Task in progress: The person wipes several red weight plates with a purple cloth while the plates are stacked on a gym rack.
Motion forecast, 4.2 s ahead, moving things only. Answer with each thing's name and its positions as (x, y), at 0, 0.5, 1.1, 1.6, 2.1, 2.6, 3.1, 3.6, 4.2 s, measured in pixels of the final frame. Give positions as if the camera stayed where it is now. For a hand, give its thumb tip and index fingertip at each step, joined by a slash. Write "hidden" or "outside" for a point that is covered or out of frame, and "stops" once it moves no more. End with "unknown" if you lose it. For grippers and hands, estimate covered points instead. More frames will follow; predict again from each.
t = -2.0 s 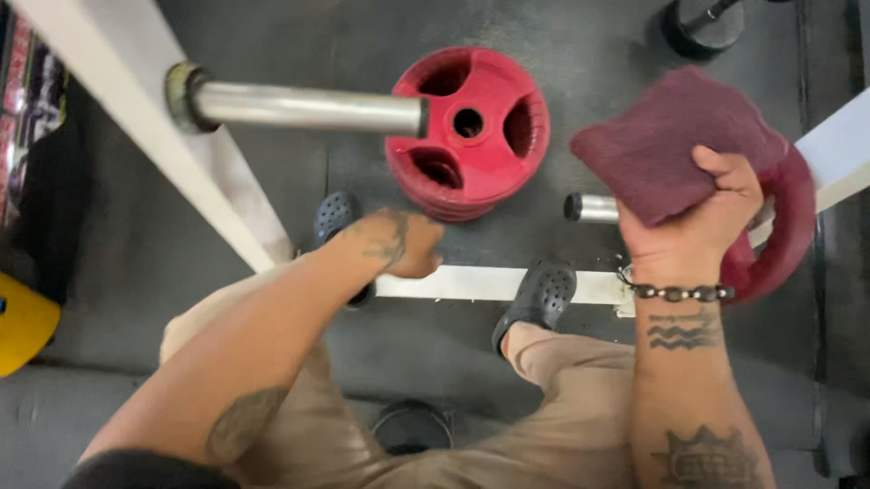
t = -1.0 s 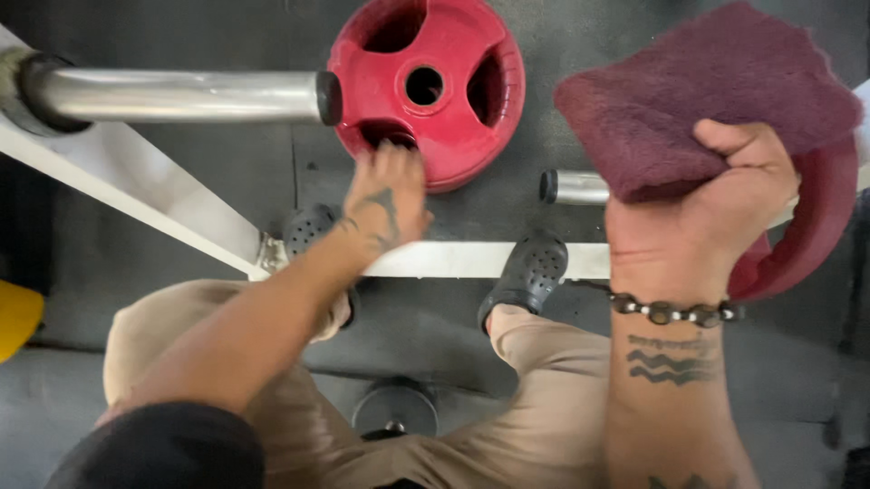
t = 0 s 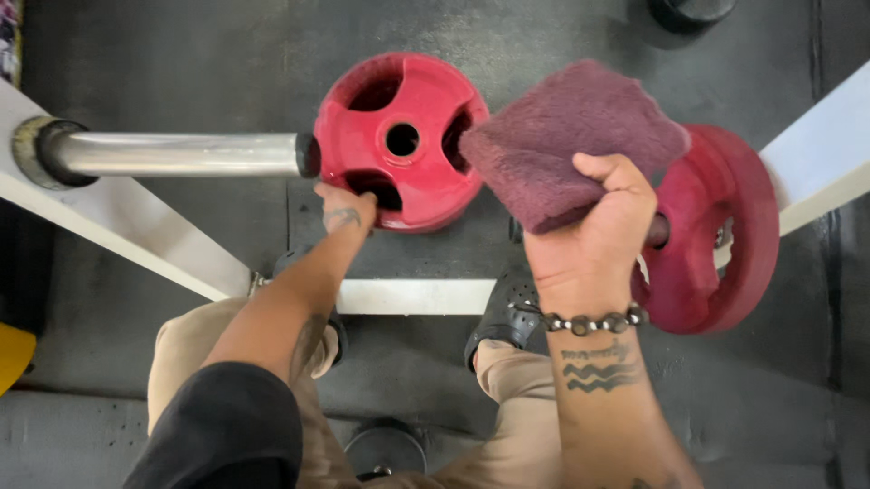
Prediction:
purple cloth: (571, 140) (558, 134) (551, 188) (462, 93) (528, 90) (439, 108) (441, 101) (357, 127) (469, 126)
red weight plate: (402, 140) (423, 184) (417, 185) (413, 180) (416, 178) (411, 174) (412, 170) (408, 164) (404, 164)
left hand: (367, 197)/(335, 192) (404, 242)/(379, 246) (357, 243)/(346, 173) (362, 247)/(355, 168) (368, 269)/(352, 182) (374, 271)/(354, 153) (373, 271)/(346, 157) (364, 250)/(343, 146) (355, 241)/(333, 144)
right hand: (577, 161)/(598, 149) (567, 157)/(588, 140) (555, 186)/(579, 163) (480, 121)/(458, 79) (534, 75)/(534, 74) (439, 158)/(427, 94) (433, 137)/(447, 79) (330, 192)/(322, 142) (477, 177)/(464, 113)

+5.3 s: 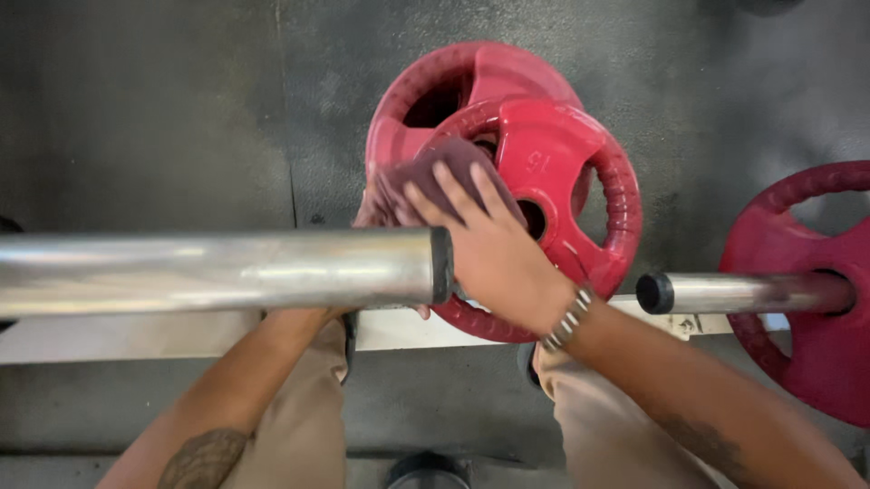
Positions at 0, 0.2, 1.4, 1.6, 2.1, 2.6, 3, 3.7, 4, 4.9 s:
purple cloth: (438, 187) (505, 258) (582, 204) (702, 122) (612, 221) (609, 183) (625, 196) (640, 178) (583, 249) (579, 198)
red weight plate: (525, 220) (523, 219) (522, 222) (521, 223) (518, 227) (522, 226) (521, 228) (524, 227) (510, 230) (510, 226)
left hand: (441, 253)/(410, 164) (435, 275)/(399, 164) (436, 296)/(403, 169) (435, 299)/(402, 172) (431, 301)/(394, 169) (433, 313)/(394, 173) (435, 300)/(399, 179) (437, 331)/(442, 199) (444, 342)/(424, 223) (438, 336)/(428, 229)
right hand: (436, 255)/(392, 211) (521, 318)/(456, 278) (623, 262)/(597, 172) (743, 184)/(772, 69) (659, 279)/(605, 214) (649, 224)/(611, 145) (677, 246)/(635, 181) (659, 243)/(656, 167) (552, 372)/(567, 251) (618, 220)/(627, 159)

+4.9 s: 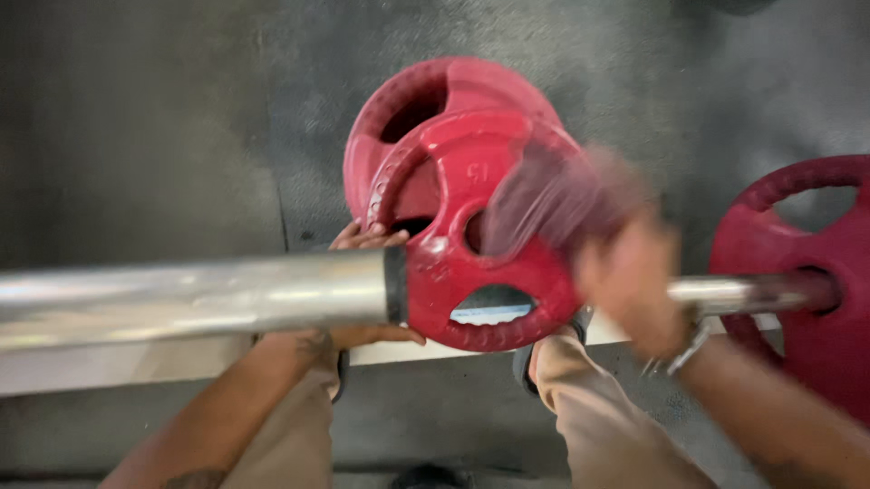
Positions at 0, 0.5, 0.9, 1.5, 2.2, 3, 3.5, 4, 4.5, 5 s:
purple cloth: (551, 201) (471, 119) (470, 139) (605, 193) (673, 28) (560, 77) (569, 75) (569, 80) (565, 52) (417, 142)
red weight plate: (487, 232) (487, 234) (486, 235) (485, 235) (522, 183) (518, 177) stops
left hand: (422, 346)/(405, 240) (411, 343)/(398, 245) (413, 345)/(399, 246) (405, 334)/(409, 255) (460, 295)/(439, 198) (451, 286)/(436, 201) (449, 288)/(434, 201) (450, 290)/(435, 203) (437, 281)/(425, 205) (411, 261)/(413, 221)
right hand: (590, 222)/(595, 160) (481, 178)/(430, 121) (518, 181)/(466, 142) (581, 208)/(618, 191) (644, 51)/outside (561, 116)/(587, 51) (558, 101)/(573, 98) (555, 115)/(573, 90) (566, 63)/(582, 36) (412, 205)/(367, 155)

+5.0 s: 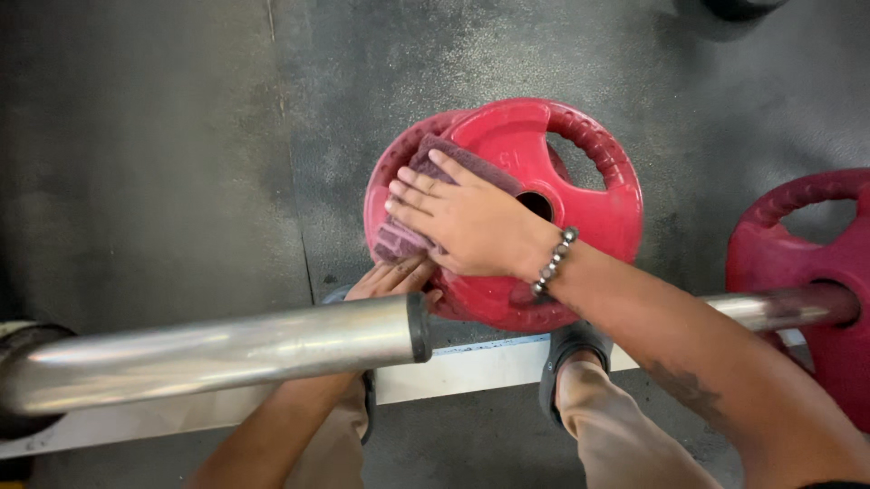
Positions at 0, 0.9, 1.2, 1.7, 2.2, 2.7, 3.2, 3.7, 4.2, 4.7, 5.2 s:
purple cloth: (435, 190) (551, 116) (623, 152) (673, 122) (646, 168) (675, 107) (549, 134) (561, 143) (584, 182) (576, 349) (741, 428)
red weight plate: (530, 213) (528, 214) (544, 203) (541, 199) (527, 218) (525, 224) (522, 224) (523, 233) (513, 279) (482, 358) (548, 474)
left hand: (434, 298)/(434, 260) (508, 335)/(526, 296) (439, 257)/(448, 199) (523, 321)/(497, 241) (443, 309)/(457, 253) (440, 291)/(445, 245) (430, 250)/(398, 211) (440, 250)/(400, 239) (428, 259)/(410, 251) (410, 339)/(416, 293) outside
right hand: (433, 247)/(391, 204) (557, 143)/(556, 87) (614, 169)/(645, 148) (666, 112)/(676, 100) (619, 197)/(606, 128) (654, 128)/(675, 94) (559, 177)/(570, 122) (563, 179)/(589, 141) (603, 236)/(629, 138) (570, 384)/(590, 309) (725, 419)/(708, 384)

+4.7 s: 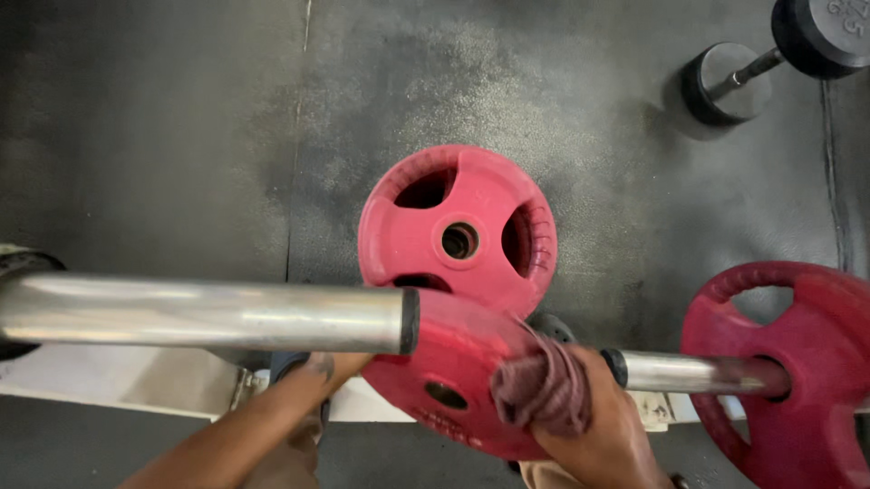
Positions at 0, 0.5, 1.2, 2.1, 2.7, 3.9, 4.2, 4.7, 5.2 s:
purple cloth: (541, 388) outside outside outside outside outside outside outside outside
red weight plate: (451, 383) outside outside outside outside outside outside outside outside
left hand: (386, 352)/(398, 309) outside outside outside outside outside outside outside outside
right hand: (531, 422)/(559, 353) (669, 480)/(656, 443) outside outside outside outside outside outside outside

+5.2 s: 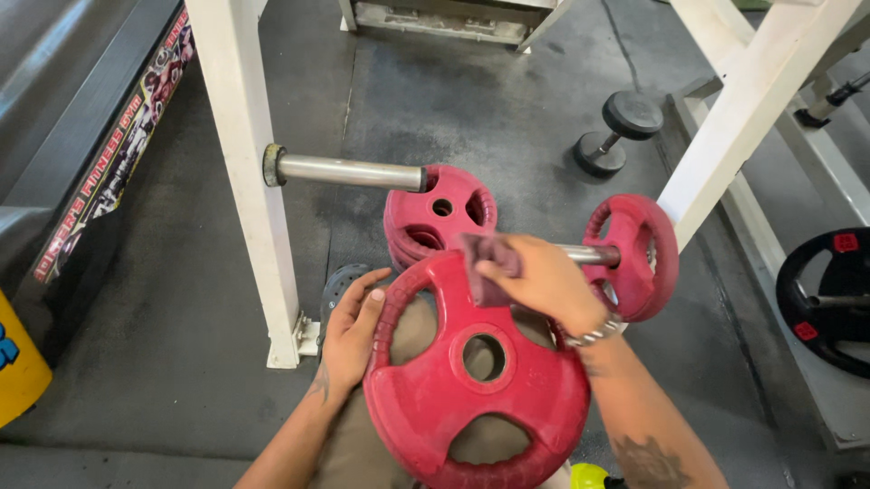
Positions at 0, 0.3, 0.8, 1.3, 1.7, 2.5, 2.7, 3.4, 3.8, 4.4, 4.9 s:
purple cloth: (489, 266) (461, 268) (482, 271) (483, 271) (480, 274) (470, 267) (428, 288) (431, 294) (405, 332) (427, 300) (413, 314)
left hand: (372, 294)/(383, 272) (374, 299)/(385, 275) (385, 292)/(399, 274) (440, 292)/(459, 258) (447, 277)/(443, 230) (437, 306)/(475, 254) (389, 326)/(429, 279) (422, 339)/(450, 279) (384, 381)/(421, 317) (441, 348)/(438, 278) (448, 339)/(432, 232)
right hand: (477, 268)/(494, 250) (455, 301)/(463, 211) (518, 267)/(508, 240) (498, 307)/(479, 283) (496, 327)/(477, 292) (574, 242)/(528, 246) (570, 246)/(528, 255) (558, 251)/(524, 257) (548, 258)/(528, 261) (539, 258)/(519, 260) (541, 258)/(523, 257)

